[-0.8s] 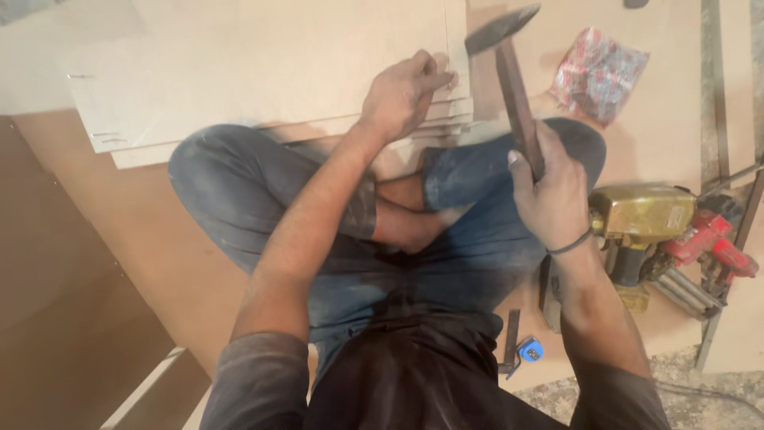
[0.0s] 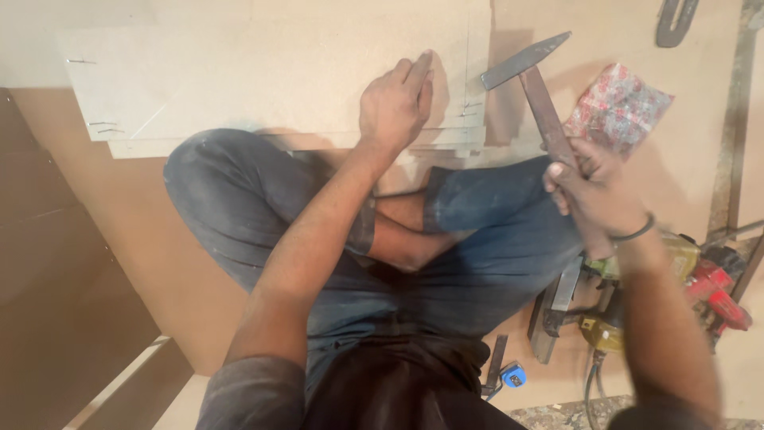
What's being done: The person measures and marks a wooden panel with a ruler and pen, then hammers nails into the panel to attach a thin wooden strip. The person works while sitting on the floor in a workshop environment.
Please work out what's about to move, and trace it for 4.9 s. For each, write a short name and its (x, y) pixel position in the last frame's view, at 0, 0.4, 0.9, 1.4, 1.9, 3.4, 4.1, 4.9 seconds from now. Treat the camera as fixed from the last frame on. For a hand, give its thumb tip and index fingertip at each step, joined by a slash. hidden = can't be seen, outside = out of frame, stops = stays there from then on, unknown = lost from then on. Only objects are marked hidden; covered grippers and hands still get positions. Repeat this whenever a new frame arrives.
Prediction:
hammer with wooden handle: (549, 125) (562, 114) (551, 111) (557, 119) (533, 154) (506, 158) stops
small metal nail: hidden hidden hidden hidden (400, 110) (423, 120) (435, 83) (448, 92)
left hand: (427, 79)/(429, 53) (426, 79)/(428, 53) (425, 80)/(426, 55) (427, 78)/(427, 67) (387, 102)/(410, 91) (413, 114)/(422, 111) (433, 80)/(441, 58) (444, 91)/(453, 91)
right hand: (551, 166)/(545, 157) (573, 155)/(564, 147) (564, 151)/(560, 150) (561, 167)/(554, 142) (518, 176)/(515, 158) (488, 179)/(492, 159) stops

